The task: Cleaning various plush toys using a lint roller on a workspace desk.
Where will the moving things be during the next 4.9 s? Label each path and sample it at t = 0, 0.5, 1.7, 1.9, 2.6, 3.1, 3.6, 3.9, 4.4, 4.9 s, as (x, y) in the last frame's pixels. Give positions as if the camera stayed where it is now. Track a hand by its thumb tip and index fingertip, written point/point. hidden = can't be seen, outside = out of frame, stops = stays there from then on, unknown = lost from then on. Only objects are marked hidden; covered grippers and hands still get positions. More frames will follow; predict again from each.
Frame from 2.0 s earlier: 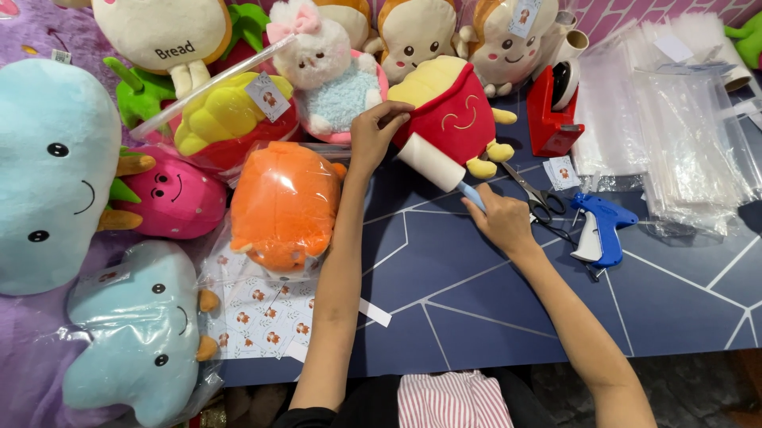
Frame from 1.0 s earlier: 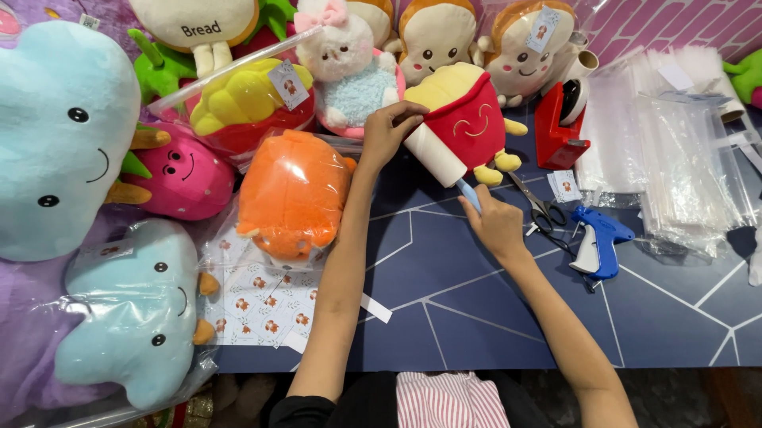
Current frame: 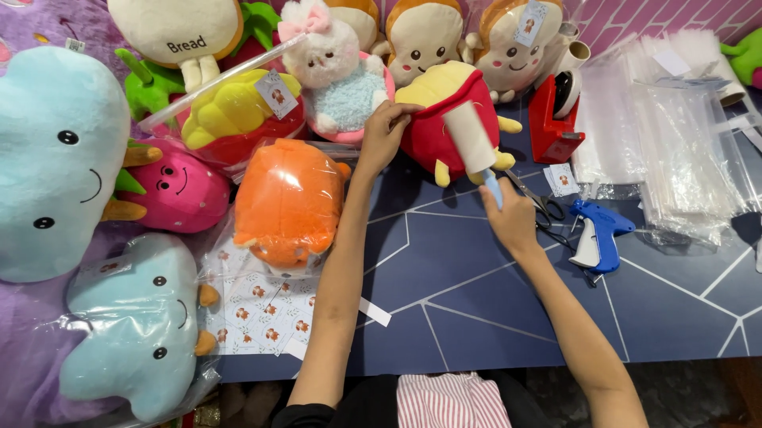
lint roller with blue handle: (473, 146) (502, 131) (502, 128) (461, 146) (460, 155) (460, 155) (487, 140) (482, 140) (450, 160) (443, 162)
right hand: (480, 187)/(494, 195) (501, 175)/(506, 192) (500, 173)/(507, 191) (472, 188)/(486, 199) (472, 194)/(487, 200) (475, 194)/(488, 201) (489, 183)/(497, 196) (487, 183)/(498, 194) (466, 196)/(481, 197) (462, 198)/(476, 196)

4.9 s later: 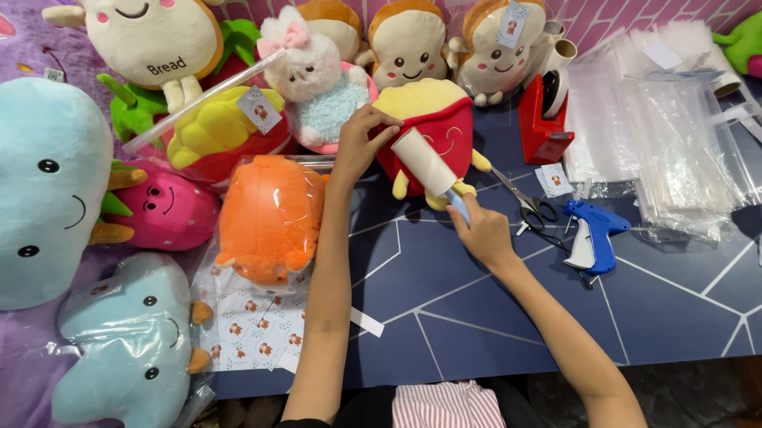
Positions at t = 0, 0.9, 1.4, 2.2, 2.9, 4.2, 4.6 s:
lint roller with blue handle: (430, 170) (487, 128) (476, 137) (486, 134) (471, 133) (457, 142) (443, 150)
left hand: (400, 126)/(401, 121) (399, 128)/(402, 122) (399, 128)/(402, 122) (378, 130)/(394, 101) (390, 128)/(393, 117) (399, 123)/(402, 114) (398, 123)/(401, 113)
right hand: (450, 205)/(465, 203) (487, 170)/(497, 187) (481, 180)/(491, 191) (490, 174)/(491, 194) (476, 175)/(483, 190) (466, 187)/(479, 191) (458, 194)/(473, 197)

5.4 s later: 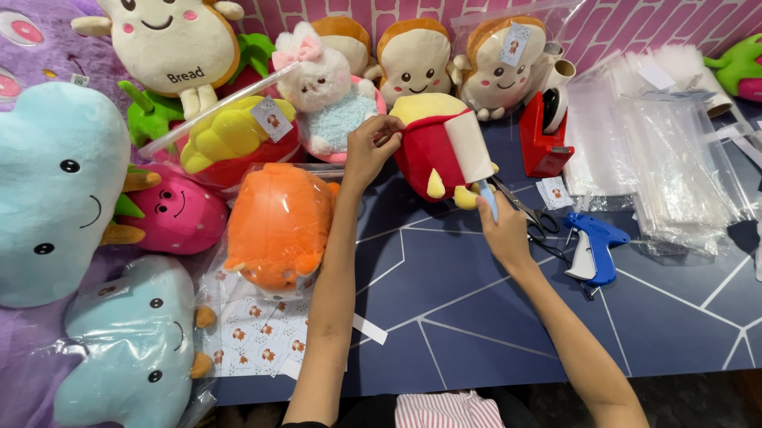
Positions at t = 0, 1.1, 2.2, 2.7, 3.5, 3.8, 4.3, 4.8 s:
lint roller with blue handle: (472, 156) (472, 154) (487, 150) (489, 148) (460, 161) (483, 150) (451, 170) (427, 181)
left hand: (400, 133)/(403, 125) (398, 136)/(401, 128) (390, 141)/(394, 134) stops
right hand: (475, 199)/(485, 210) (479, 197)/(487, 213) (493, 188)/(496, 211) (494, 185)/(499, 207) (474, 197)/(487, 211) (489, 188)/(496, 207) (467, 207)/(479, 215) (451, 218)/(466, 220)

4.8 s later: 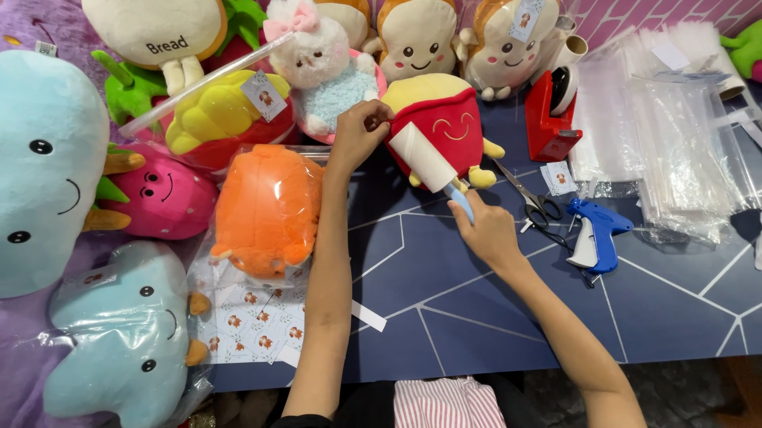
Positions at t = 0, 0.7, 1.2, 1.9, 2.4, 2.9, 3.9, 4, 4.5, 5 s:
red and yellow french fries plush: (433, 130) (432, 131) (433, 131) (431, 131) (435, 131) (436, 132) (441, 131) (442, 129) (449, 116) (457, 114)
lint roller with blue handle: (429, 164) (455, 140) (463, 137) (482, 135) (498, 132) (497, 133) (517, 121) (516, 121) (512, 126) (509, 124)
left hand: (387, 126)/(392, 117) (388, 126)/(392, 117) (388, 126)/(393, 118) (386, 126)/(392, 118) (387, 127)/(392, 118) (386, 126)/(391, 118) (394, 113)/(394, 111) (395, 109)/(396, 107) (406, 95)/(411, 95) (421, 114)/(420, 110)
right hand: (453, 203)/(468, 204) (462, 188)/(477, 192) (466, 184)/(479, 188) (484, 179)/(493, 193) (503, 169)/(505, 190) (501, 171)/(504, 195) (520, 162)/(518, 187) (519, 162)/(518, 187) (509, 170)/(502, 194) (505, 169)/(501, 190)

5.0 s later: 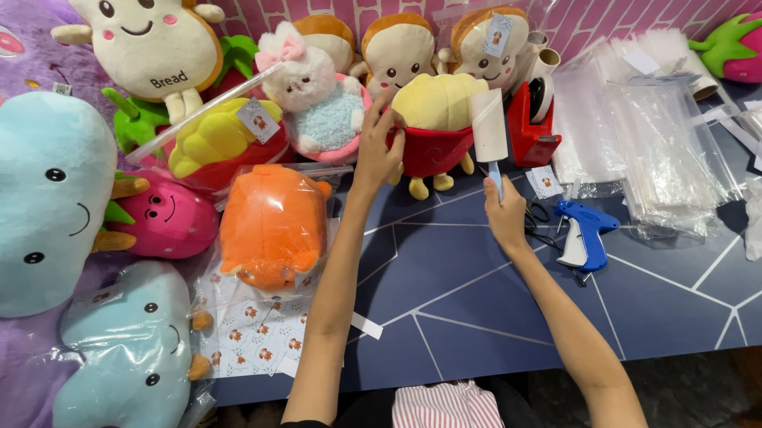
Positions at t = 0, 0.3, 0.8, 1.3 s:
lint roller with blue handle: (489, 134) (465, 148) (482, 144) (486, 143)
left hand: (403, 129)/(402, 125) (415, 130)/(397, 119) (413, 144)/(392, 92) (408, 146)/(393, 95)
right hand: (489, 176)/(488, 197) (469, 189)/(478, 200) (474, 188)/(474, 197) (475, 184)/(475, 192)

